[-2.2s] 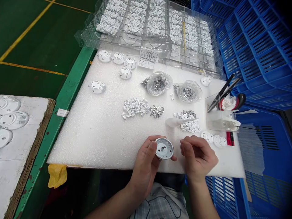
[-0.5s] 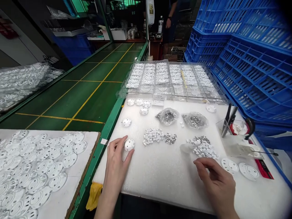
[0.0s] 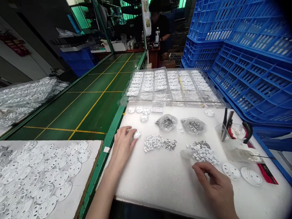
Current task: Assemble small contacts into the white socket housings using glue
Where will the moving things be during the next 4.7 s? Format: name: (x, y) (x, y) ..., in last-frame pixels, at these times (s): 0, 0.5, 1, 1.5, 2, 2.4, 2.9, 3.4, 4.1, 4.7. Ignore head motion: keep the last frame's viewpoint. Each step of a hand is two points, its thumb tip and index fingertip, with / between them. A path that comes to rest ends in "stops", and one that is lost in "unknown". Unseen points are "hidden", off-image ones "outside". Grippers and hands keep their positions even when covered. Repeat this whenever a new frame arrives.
round white socket housing: (136, 134) (137, 128) (138, 118) stops
round white socket housing: (231, 170) (231, 170) (231, 170) (231, 170) (232, 170) (231, 183) (199, 194) (185, 173) (175, 165) (179, 169)
left hand: (135, 138)/(137, 131) (140, 129)/(135, 120) (141, 118)/(134, 109) (143, 115)/(137, 106) (145, 114)/(134, 103) (175, 153)/(179, 149) (195, 183)/(200, 185) (182, 172)/(190, 170) (174, 164)/(179, 163) (179, 169)/(183, 168)
right hand: (194, 167)/(194, 172) (191, 164)/(191, 171) (192, 162)/(192, 168) (196, 163)/(195, 169) (233, 175)/(233, 163) (224, 186)/(231, 167) (202, 194)/(202, 184) (200, 183)/(194, 180) (199, 140)/(198, 142) (209, 147)/(209, 148)

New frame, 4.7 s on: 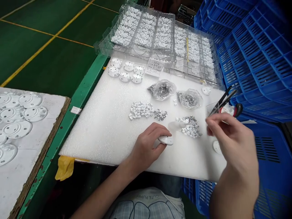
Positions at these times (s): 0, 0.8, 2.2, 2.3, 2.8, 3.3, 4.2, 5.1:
round white socket housing: (166, 140) (171, 145) (176, 146) (177, 147) (178, 147) (178, 149) (172, 149) (174, 146)
translucent glue bottle: (176, 126) (176, 126) (176, 126) (176, 126) (176, 126) (176, 126) (204, 128) (211, 146)
left hand: (165, 139)/(172, 138) (168, 142)/(176, 142) (176, 149)/(182, 146) (175, 151)/(184, 148) (179, 152)/(183, 146) (181, 158)/(184, 148) (173, 146)/(168, 146) (175, 143)/(168, 144)
right hand: (200, 122)/(200, 123) (175, 146)/(175, 147) (178, 147)/(181, 144) (178, 148)/(180, 145) (180, 146)/(183, 144) (180, 146)/(183, 144) (191, 131)/(192, 128) (207, 140)/(203, 154)

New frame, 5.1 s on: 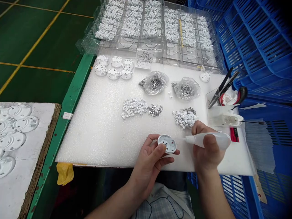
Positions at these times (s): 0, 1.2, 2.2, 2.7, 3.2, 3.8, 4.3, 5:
translucent glue bottle: (210, 140) (209, 142) (173, 121) (172, 118) stops
thin metal rod: (252, 122) (252, 122) (252, 122) (253, 120) (287, 136) (187, 134) (187, 134) (274, 125)
left hand: (168, 141)/(164, 141) (169, 141)/(164, 141) (165, 142)/(165, 142) (166, 141)/(163, 140) (168, 141)/(164, 141) (166, 141)/(165, 142) (162, 139)/(164, 143) (158, 137)/(165, 143)
right hand: (204, 134)/(202, 148) (201, 134)/(203, 150) (166, 123)/(172, 111) (250, 114)/(246, 123) (291, 115)/(250, 123) (207, 124)/(199, 134) (218, 123)/(205, 133) outside

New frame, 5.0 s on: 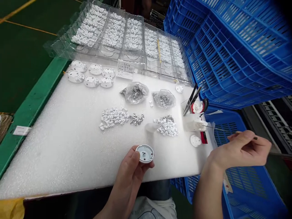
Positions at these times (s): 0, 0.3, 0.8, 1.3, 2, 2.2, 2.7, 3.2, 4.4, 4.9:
round white socket housing: (145, 153) (144, 154) (147, 167) (138, 152) (141, 155) stops
translucent glue bottle: (152, 127) (152, 127) (152, 129) (187, 130) (181, 143) (179, 144) stops
thin metal rod: (224, 130) (209, 127) (209, 127) hidden hidden hidden hidden hidden hidden hidden
left hand: (138, 149)/(146, 153) (139, 149)/(147, 155) (149, 164)/(151, 157) (139, 150)/(139, 149) (142, 153)/(148, 151) stops
right hand: (252, 131)/(243, 140) (215, 123)/(223, 119) (149, 132)/(150, 127) (189, 134)/(182, 131) (181, 136)/(180, 153) (178, 136)/(177, 153) stops

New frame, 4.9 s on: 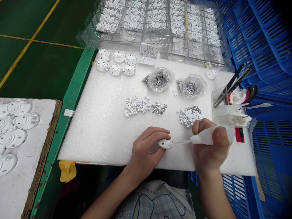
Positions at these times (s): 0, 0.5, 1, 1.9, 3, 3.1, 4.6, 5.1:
round white socket housing: (166, 144) (165, 143) (161, 144) (160, 144) (164, 141) (164, 141) (165, 144) (165, 144)
translucent glue bottle: (213, 136) (220, 127) (199, 110) hidden (176, 103) stops
small metal contact: hidden hidden hidden (153, 115) (172, 130) stops
left hand: (166, 141)/(173, 141) (166, 140)/(171, 141) (161, 142)/(165, 142) (158, 142)/(163, 142) (166, 141)/(175, 136) (168, 141)/(175, 135) stops
right hand: (217, 125)/(209, 146) (246, 122)/(211, 138) (189, 118)/(191, 109) (157, 115)/(153, 116) (175, 134)/(175, 134) (177, 134)/(174, 135) (173, 131)/(172, 133) (173, 130)/(171, 133)

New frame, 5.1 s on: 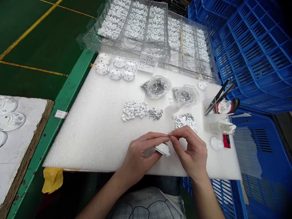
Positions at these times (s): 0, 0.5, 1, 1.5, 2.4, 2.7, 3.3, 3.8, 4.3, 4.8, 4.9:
thin metal rod: hidden (242, 129) (246, 126) (229, 128) (190, 131) (190, 131) (222, 134) (255, 137) (241, 129) stops
right hand: (169, 135)/(168, 139) (257, 126)/(264, 122) (249, 123)/(248, 126) unknown

